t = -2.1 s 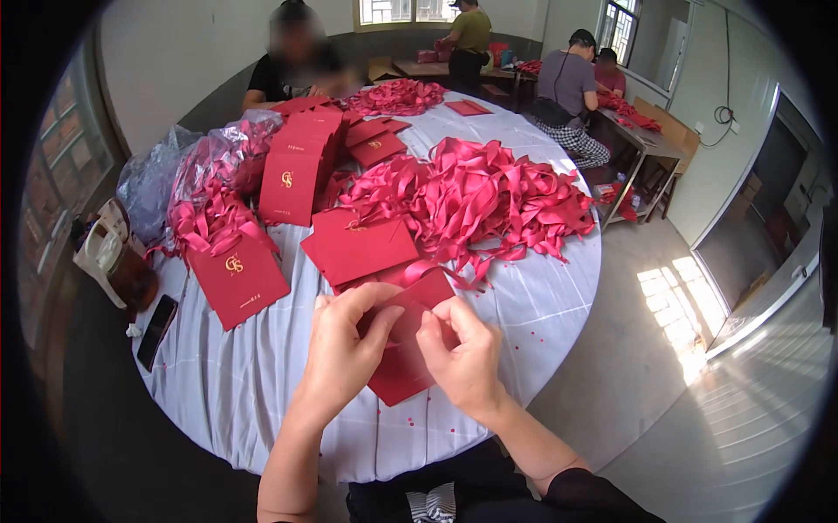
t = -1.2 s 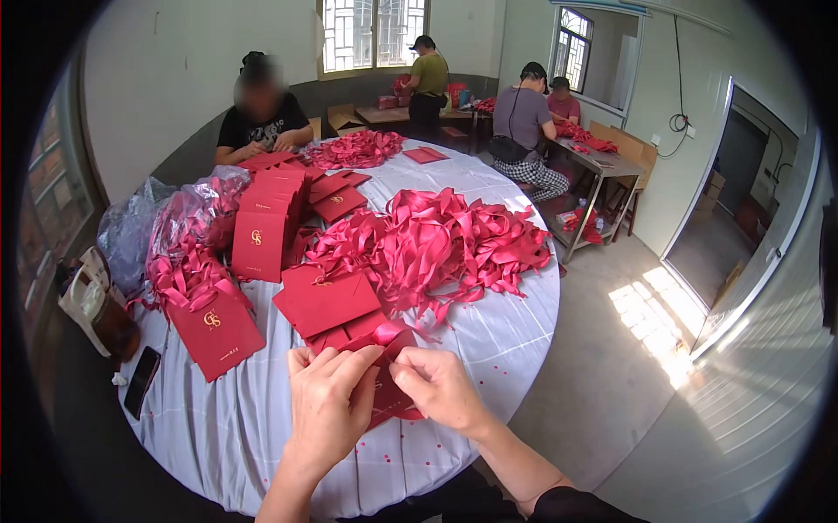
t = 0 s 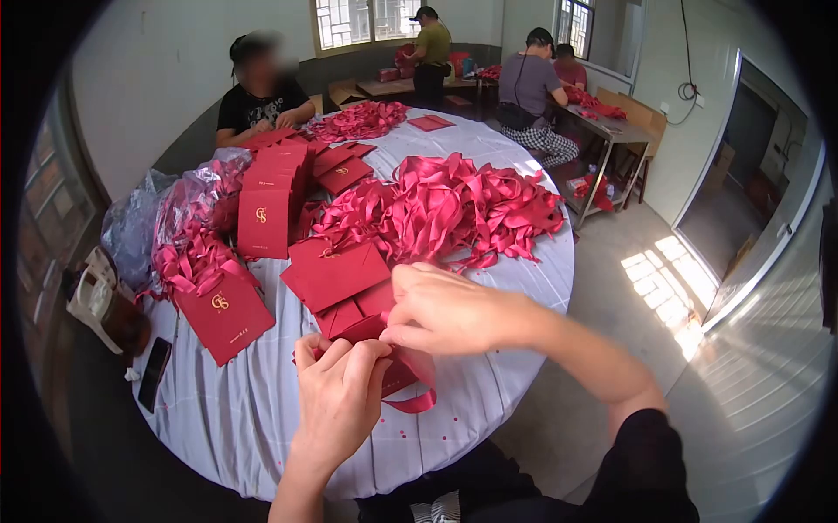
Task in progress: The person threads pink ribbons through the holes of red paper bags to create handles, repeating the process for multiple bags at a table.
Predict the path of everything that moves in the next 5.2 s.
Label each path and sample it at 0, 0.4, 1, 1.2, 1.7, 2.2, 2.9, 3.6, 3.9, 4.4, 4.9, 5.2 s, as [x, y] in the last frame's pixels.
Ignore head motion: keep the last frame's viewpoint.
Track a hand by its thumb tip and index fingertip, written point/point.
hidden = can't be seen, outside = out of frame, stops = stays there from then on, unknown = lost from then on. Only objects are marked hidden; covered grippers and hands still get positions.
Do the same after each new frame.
red paper bag with gold logo: [397, 363] [399, 367] [413, 355] [410, 355] [420, 359] [415, 358] [416, 363] [404, 363] stops
pink satin ribbon: [416, 400] [416, 398] [404, 282] [420, 285] [404, 300] [399, 284] [419, 277] [415, 293] [419, 294] [419, 313] [419, 317] [421, 321]
left hand: [384, 360]/[383, 355] [383, 361]/[380, 358] [414, 374]/[397, 362] [403, 367]/[395, 361] [404, 366]/[399, 363] [408, 369]/[401, 362] [399, 362]/[393, 357] [379, 367]/[377, 363] [378, 381]/[375, 374] [390, 395]/[390, 388] [395, 399]/[393, 396] [398, 398]/[398, 391]
right hand: [394, 340]/[404, 333] [385, 325]/[387, 326] [404, 197]/[398, 220] [437, 249]/[442, 308] [396, 306]/[388, 324] [384, 278]/[359, 275] [377, 288]/[367, 291] [374, 307]/[369, 309] [378, 303]/[373, 304] [406, 269]/[393, 290] [419, 256]/[393, 295] [425, 257]/[393, 301]

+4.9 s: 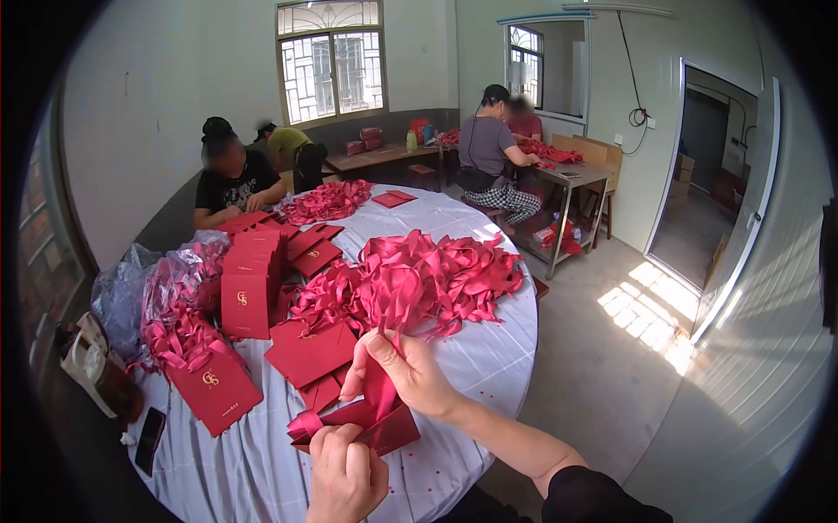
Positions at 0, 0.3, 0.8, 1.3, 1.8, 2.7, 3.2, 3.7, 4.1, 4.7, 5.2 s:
red paper bag with gold logo: [377, 429] [379, 429] [363, 427] [361, 453] [358, 445] [364, 454] [366, 467] [225, 394] stops
pink satin ribbon: [380, 386] [381, 389] [391, 396] [372, 395] [350, 405] [345, 422] [339, 436] [200, 370] [199, 376] stops
red paper bag with gold logo: [310, 354] [310, 354] [310, 354] [310, 354] [310, 354] [310, 354] [310, 354] [310, 354] [314, 354] [316, 374] [341, 410]
left hand: [372, 455]/[369, 452] [375, 455]/[372, 448] [366, 454]/[364, 443] [287, 416]/[294, 440] [288, 393]/[290, 395] [290, 423]/[309, 463] [298, 429]/[315, 427] [170, 375]/[168, 386] [261, 392]/[259, 379] [284, 395]/[263, 382] [297, 430]/[276, 397]
right hand: [374, 336]/[358, 369] [378, 337]/[359, 374] [368, 437]/[349, 411] [343, 422]/[335, 417] [334, 412]/[327, 410] [341, 403]/[340, 409] [331, 412]/[333, 419] [242, 338]/[248, 330] [347, 342]/[342, 335] [348, 351]/[350, 340] [403, 414]/[384, 381]

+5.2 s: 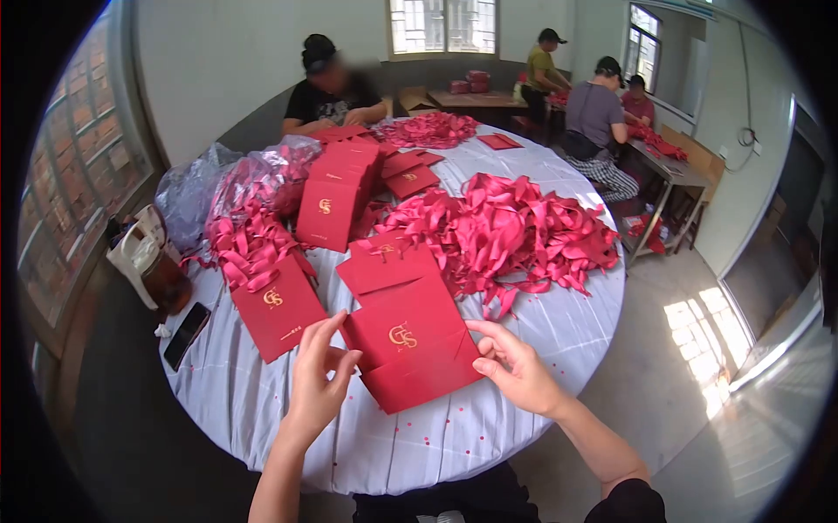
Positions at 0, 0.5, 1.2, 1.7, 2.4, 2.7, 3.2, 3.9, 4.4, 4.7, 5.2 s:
red paper bag with gold logo: [410, 344] [463, 384] [480, 424] [445, 372] [402, 323] [378, 313] [367, 322] [373, 344] [381, 337] [410, 327] [429, 328]
pink satin ribbon: hidden hidden hidden hidden [519, 284] [493, 341] [501, 359] [462, 333] [472, 339] [452, 414] [485, 364]
left hand: [355, 356]/[343, 316] [387, 388]/[391, 362] [405, 399]/[424, 378] [375, 394]/[386, 384] [343, 341]/[345, 331] [327, 335]/[329, 324] [331, 335]/[338, 320] [360, 336]/[368, 328] [370, 350]/[375, 332] [388, 364]/[394, 342] [400, 375]/[410, 349]
right hand: [476, 365]/[467, 324] [470, 379]/[464, 331] [445, 403]/[450, 367] [444, 382]/[449, 365] [486, 315]/[495, 310] [492, 386]/[495, 373] [482, 321]/[498, 321] [397, 342]/[399, 341] [397, 352]/[404, 357] [410, 356]/[417, 364] [414, 358]/[418, 360]

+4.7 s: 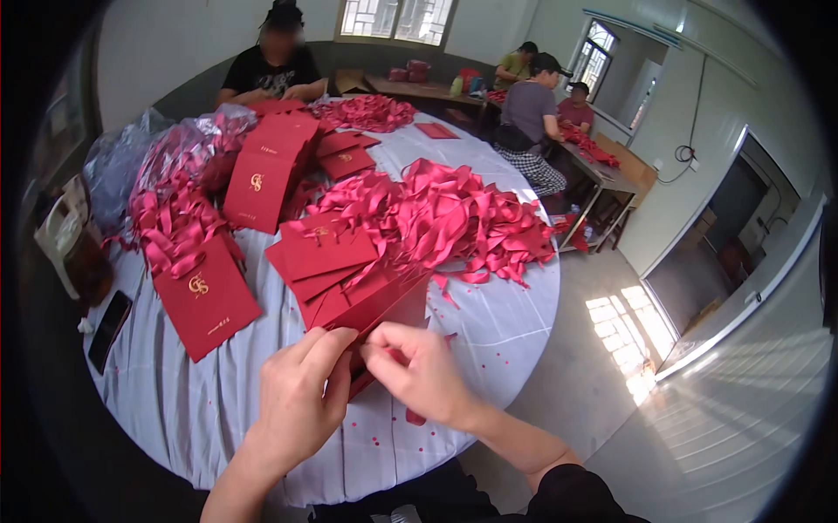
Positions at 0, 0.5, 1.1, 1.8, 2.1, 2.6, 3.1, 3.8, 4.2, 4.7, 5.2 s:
red paper bag with gold logo: [380, 320] [392, 321] [381, 382] [362, 362] [397, 344] [413, 351] [361, 364] [386, 338] [386, 332] [393, 320] [361, 333]
pink satin ribbon: [416, 413] [447, 357] [436, 422] [413, 415] [416, 396] [378, 367] [356, 358] [387, 369] [421, 365] [444, 359] [394, 372]
left hand: [342, 362]/[350, 337] [357, 374]/[369, 344] [354, 376]/[356, 343] [360, 369]/[353, 357] [366, 372]/[361, 363] [382, 368]/[389, 352] [331, 346]/[329, 334] [340, 346]/[335, 333] [343, 349]/[337, 348] [370, 323]/[378, 298] [358, 296]/[361, 285]
right hand: [364, 352]/[372, 360] [370, 355]/[374, 356] [375, 379]/[386, 369] [368, 343]/[365, 345] [352, 298]/[355, 302] [312, 239]/[312, 256] [359, 293]/[365, 289] [429, 394]/[428, 387] [499, 381]/[499, 369] [527, 354]/[505, 336] [401, 322]/[392, 347]

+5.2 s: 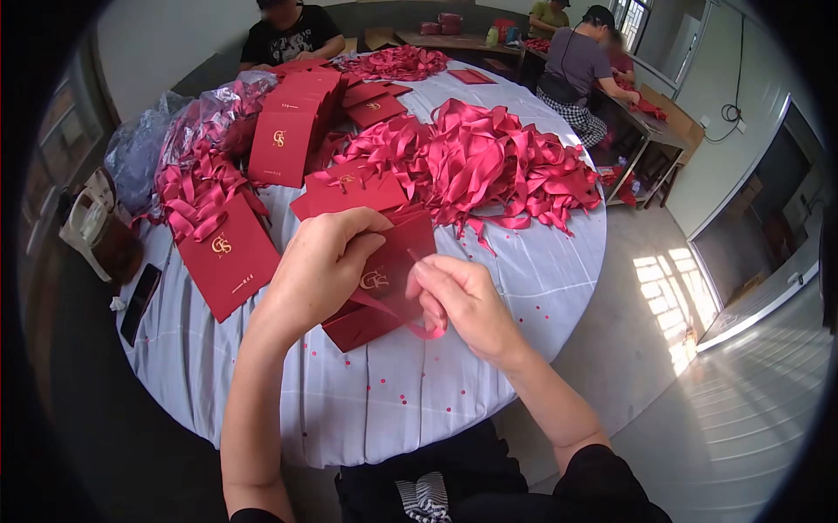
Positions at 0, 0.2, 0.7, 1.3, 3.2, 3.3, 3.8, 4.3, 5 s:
red paper bag with gold logo: [377, 281] [378, 282] [395, 290] [403, 311] [421, 260] [411, 264] [418, 269] [418, 282] [425, 310]
pink satin ribbon: [412, 324] [413, 318] [422, 332] hidden hidden [384, 221] [414, 188] [421, 201] [416, 248]
left hand: [373, 239]/[378, 228] [374, 239]/[380, 231] [387, 261]/[393, 241] [381, 270]/[397, 249] [419, 277]/[418, 257] [392, 275]/[398, 256] [415, 277]/[406, 252] [408, 279]/[398, 264] [398, 279]/[395, 267]
right hand: [421, 268]/[412, 296] [416, 260]/[409, 291] [412, 269]/[416, 285] [424, 272]/[444, 254] [395, 152]/[399, 156] [409, 140]/[402, 147] [424, 119]/[406, 133] [397, 228]/[386, 236] [409, 247]/[393, 239]

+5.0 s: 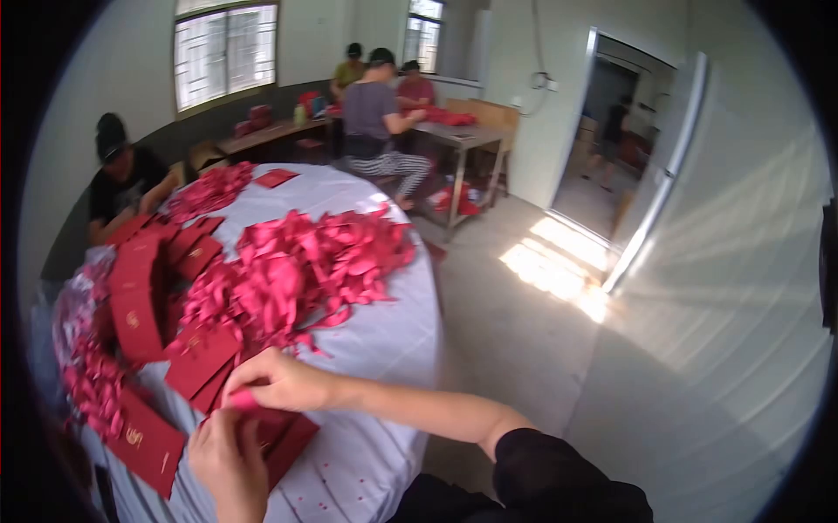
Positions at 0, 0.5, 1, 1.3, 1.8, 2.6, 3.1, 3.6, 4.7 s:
red paper bag with gold logo: [275, 442] [264, 451] [255, 459] [260, 460] [281, 472] [252, 409] [227, 445] [233, 436] [233, 433]
pink satin ribbon: [244, 399] [230, 402] [240, 425] [249, 409] [236, 420] [198, 353] hidden hidden [222, 394]
left hand: [245, 427]/[236, 421] [225, 455]/[224, 425] [186, 447]/[213, 459] [214, 426]/[219, 433] [192, 424]/[184, 415] [169, 424]/[171, 407] [161, 456]/[187, 435] [168, 444]/[157, 428] [201, 455]/[195, 444]
right hand: [237, 401]/[226, 399] [236, 391]/[221, 388] [237, 391]/[235, 401] [245, 395]/[237, 402] [251, 395]/[242, 389] [226, 396]/[220, 388] [228, 438]/[209, 374] [251, 418]/[241, 387] [253, 416]/[225, 407]

